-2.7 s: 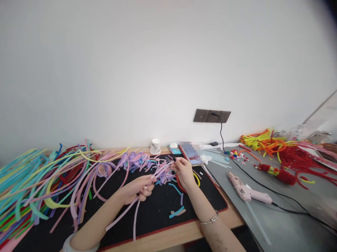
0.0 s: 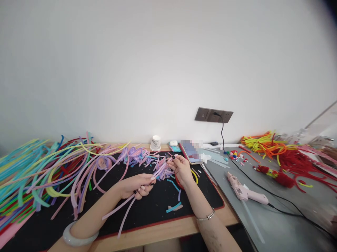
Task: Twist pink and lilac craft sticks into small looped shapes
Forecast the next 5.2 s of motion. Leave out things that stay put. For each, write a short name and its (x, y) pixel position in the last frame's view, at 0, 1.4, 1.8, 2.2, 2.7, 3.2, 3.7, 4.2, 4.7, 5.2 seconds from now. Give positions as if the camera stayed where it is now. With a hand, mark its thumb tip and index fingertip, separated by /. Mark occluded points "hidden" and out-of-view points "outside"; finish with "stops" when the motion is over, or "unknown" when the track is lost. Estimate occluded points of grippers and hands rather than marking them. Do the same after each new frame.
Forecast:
pair of pink pipe cleaners: (145, 186) (150, 182) (149, 183) (150, 184) (150, 182) (152, 175) (152, 175) (155, 178) (160, 169) (159, 163)
left hand: (157, 179)/(152, 184) (156, 181)/(155, 188) (155, 182)/(157, 188) (155, 185)/(155, 191) (156, 182)/(155, 189) (154, 174)/(154, 183) (155, 175)/(154, 184) (155, 181)/(154, 188) (150, 175)/(151, 180) (144, 167)/(143, 174)
right hand: (173, 157)/(176, 158) (178, 156)/(182, 157) (180, 156)/(180, 156) (180, 155)/(182, 158) (180, 156)/(181, 157) (182, 154)/(184, 159) (183, 155)/(184, 158) (187, 153)/(187, 158) (194, 155)/(194, 157) (193, 152)/(194, 157)

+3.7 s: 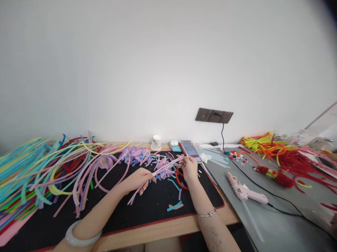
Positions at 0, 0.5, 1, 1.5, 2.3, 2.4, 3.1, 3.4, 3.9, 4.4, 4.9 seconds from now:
pair of pink pipe cleaners: (153, 174) (156, 177) (160, 169) (160, 162) (155, 167) (155, 166) (159, 168) (158, 168) (154, 161) (152, 175) (157, 169)
left hand: (156, 174)/(155, 183) (156, 180)/(155, 187) (151, 174)/(152, 179) (145, 167)/(144, 173) (153, 172)/(153, 170) unknown
right hand: (183, 155)/(185, 158) (187, 153)/(188, 158) (194, 155)/(195, 157) (193, 152)/(195, 157) (186, 151)/(187, 156) (186, 150)/(187, 156) (189, 150)/(190, 155) (189, 149)/(190, 156) (178, 156)/(178, 151) (163, 171)/(165, 179) (163, 165)/(164, 174)

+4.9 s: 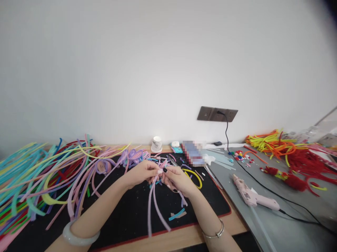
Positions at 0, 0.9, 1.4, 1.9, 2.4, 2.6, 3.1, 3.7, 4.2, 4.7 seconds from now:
left hand: (164, 172)/(160, 179) (160, 182)/(155, 189) (155, 182)/(152, 189) (150, 164)/(153, 171) (151, 166)/(152, 173) (151, 166)/(152, 173) (151, 166)/(152, 174) (147, 164)/(149, 171) (145, 161)/(149, 166) (144, 162)/(149, 166)
right hand: (163, 170)/(165, 180) (163, 176)/(161, 180) (167, 177)/(165, 184) (156, 165)/(155, 170) (157, 170)/(160, 176) (158, 173)/(159, 175) (160, 177)/(155, 177) (160, 188)/(152, 185) (165, 185)/(156, 183) (160, 176)/(156, 180)

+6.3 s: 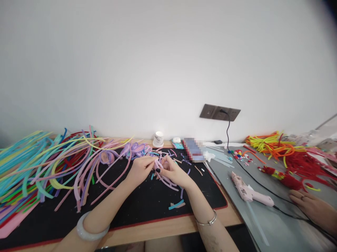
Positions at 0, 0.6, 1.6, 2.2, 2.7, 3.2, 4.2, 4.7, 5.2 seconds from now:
pair of pink pipe cleaners: (158, 167) (160, 165) (158, 171) (160, 166) (164, 167) (164, 167) (164, 165) (163, 163) (160, 159)
left hand: (154, 160)/(160, 161) (154, 160)/(158, 161) (157, 168)/(148, 173) (154, 161)/(145, 165) (156, 164)/(150, 170) (157, 167)/(150, 170) (157, 166)/(148, 169) (156, 166)/(148, 168) (151, 155)/(145, 161)
right hand: (158, 169)/(161, 166) (161, 166)/(167, 173) (163, 172)/(170, 179) (168, 163)/(174, 170) (173, 159)/(178, 164) (175, 162)/(181, 165) (175, 159)/(179, 159) (176, 158)/(179, 159) (173, 157)/(175, 158)

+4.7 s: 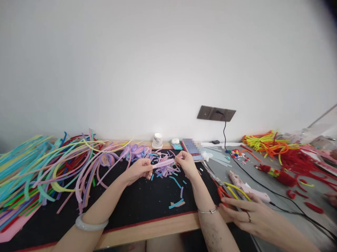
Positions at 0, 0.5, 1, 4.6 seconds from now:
left hand: (156, 167)/(148, 169) (151, 156)/(145, 162) (151, 157)/(143, 162) unknown
right hand: (175, 158)/(178, 159) (172, 157)/(174, 159) (170, 160)/(171, 161) (133, 121)/(129, 120)

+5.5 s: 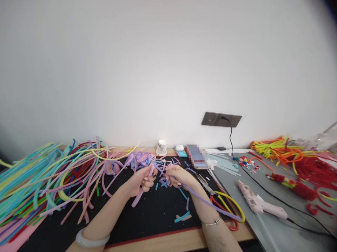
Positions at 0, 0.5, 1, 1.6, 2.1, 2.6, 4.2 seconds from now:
pair of pink pipe cleaners: (143, 186) (144, 186) (148, 190) (144, 184) (144, 185) (148, 187) (156, 179)
lilac pipe cleaner: (194, 194) (196, 195) (194, 200) (183, 196) (180, 172) (184, 170) (164, 178)
left hand: (153, 164)/(153, 174) (155, 167)/(155, 176) (162, 174)/(165, 172) (154, 163)/(157, 166) (153, 161)/(157, 162) (159, 168)/(163, 172) (160, 181)/(154, 189)
right hand: (166, 173)/(169, 179) (165, 173)/(169, 180) (161, 175)/(167, 177) (164, 175)/(160, 168) (165, 167)/(161, 169) (164, 169)/(169, 168) (167, 169)/(163, 171)

